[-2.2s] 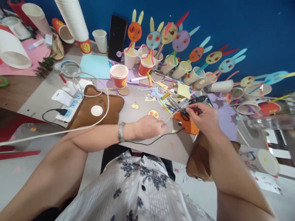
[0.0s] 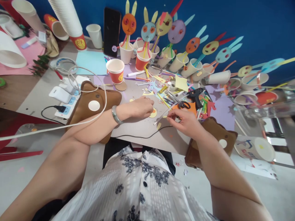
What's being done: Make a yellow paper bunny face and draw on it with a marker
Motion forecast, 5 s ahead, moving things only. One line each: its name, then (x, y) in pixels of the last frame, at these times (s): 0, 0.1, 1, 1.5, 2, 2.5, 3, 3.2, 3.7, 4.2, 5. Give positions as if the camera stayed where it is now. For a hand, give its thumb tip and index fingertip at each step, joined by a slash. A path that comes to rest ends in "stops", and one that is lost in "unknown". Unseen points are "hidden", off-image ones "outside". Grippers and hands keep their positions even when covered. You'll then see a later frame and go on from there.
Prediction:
yellow paper bunny ear: (165, 117) (166, 115) (157, 112) (156, 110) (152, 94) stops
yellow paper bunny ear: (159, 126) (159, 126) (159, 126) (159, 126) (159, 126) (161, 114) (154, 97) (155, 97) stops
left hand: (149, 112)/(145, 116) (149, 114)/(145, 117) (155, 113)/(154, 113) (154, 108)/(154, 109) (148, 105)/(150, 104) (149, 102)/(150, 102) (148, 94)/(148, 95) (148, 95)/(148, 95) (149, 97)/(149, 96) (151, 101)/(151, 100) (147, 101)/(149, 99)
right hand: (167, 117)/(168, 119) (168, 116)/(169, 118) (156, 113)/(159, 115) (161, 110)/(162, 110) (161, 126)/(160, 124) (162, 115)/(166, 116) (152, 99)/(157, 100) (154, 97)/(158, 100) (155, 97)/(159, 99) (156, 99)/(160, 97) (155, 98)/(160, 100)

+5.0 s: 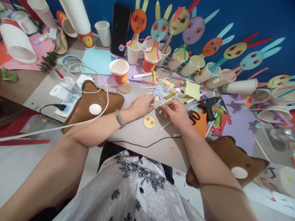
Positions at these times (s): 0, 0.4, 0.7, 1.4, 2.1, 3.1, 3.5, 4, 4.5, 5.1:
yellow paper bunny ear: (161, 104) (162, 103) (162, 102) (159, 110) (153, 107) (154, 106) (153, 108) (152, 105) stops
left hand: (150, 106)/(153, 104) (155, 103)/(154, 106) (159, 104)/(157, 106) (155, 105)/(156, 108) (149, 105)/(149, 105) (147, 107)/(145, 111) (146, 105)/(145, 110) (150, 96)/(151, 100) (149, 98)/(152, 102) (143, 102)/(142, 107)
right hand: (159, 105)/(165, 107) (160, 103)/(165, 108) (160, 103)/(164, 110) (158, 107)/(162, 109) (155, 108)/(157, 110) (161, 110)/(153, 106) (158, 111)/(151, 107) (157, 111)/(151, 107) stops

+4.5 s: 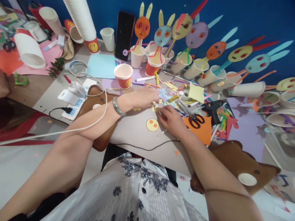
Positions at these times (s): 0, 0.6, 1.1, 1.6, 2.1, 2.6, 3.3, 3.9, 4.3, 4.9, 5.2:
yellow marker: (173, 99) (173, 99) (173, 99) (173, 99) (173, 99) (177, 100) (164, 111) (161, 111) (161, 110) (167, 109) (171, 111)
yellow paper bunny ear: (159, 106) (159, 106) (159, 105) (157, 105) (155, 105) (153, 106) (148, 111) stops
left hand: (152, 102)/(155, 105) (146, 106)/(145, 110) (154, 101)/(156, 102) (154, 105)/(157, 96) (154, 106)/(157, 91) (155, 107)/(158, 87) stops
right hand: (160, 114)/(155, 110) (159, 114)/(156, 110) (158, 115)/(155, 111) (159, 115)/(154, 111) (172, 102)/(185, 92) (174, 102)/(179, 100) (161, 112)/(161, 109) (157, 113)/(157, 111) (156, 113)/(157, 110) (160, 111)/(162, 110) (163, 110)/(166, 109)

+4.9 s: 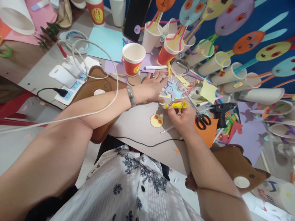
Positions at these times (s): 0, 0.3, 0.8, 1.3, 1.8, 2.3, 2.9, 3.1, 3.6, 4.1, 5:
yellow marker: (177, 106) (182, 108) (169, 106) (169, 106) (169, 107) (177, 108) (176, 106) (174, 105) (184, 108) (176, 105) (181, 107)
right hand: (167, 107)/(170, 106) (172, 106)/(175, 105) (162, 107)/(164, 107) (161, 107)/(164, 107) (162, 107)/(165, 107) (169, 108)/(172, 108) (168, 107)/(171, 106) (167, 106)/(169, 107) (174, 108)/(177, 108) (169, 107)/(171, 105) (172, 107)/(175, 107)

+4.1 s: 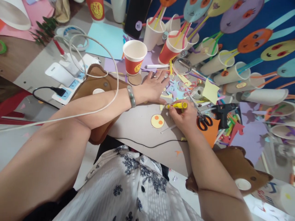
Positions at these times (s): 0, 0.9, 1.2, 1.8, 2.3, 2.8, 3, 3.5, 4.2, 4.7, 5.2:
yellow marker: (178, 106) (182, 107) (180, 108) (184, 109) (175, 106) (178, 105) (183, 106) (178, 105) (177, 106) (173, 108) (174, 109)

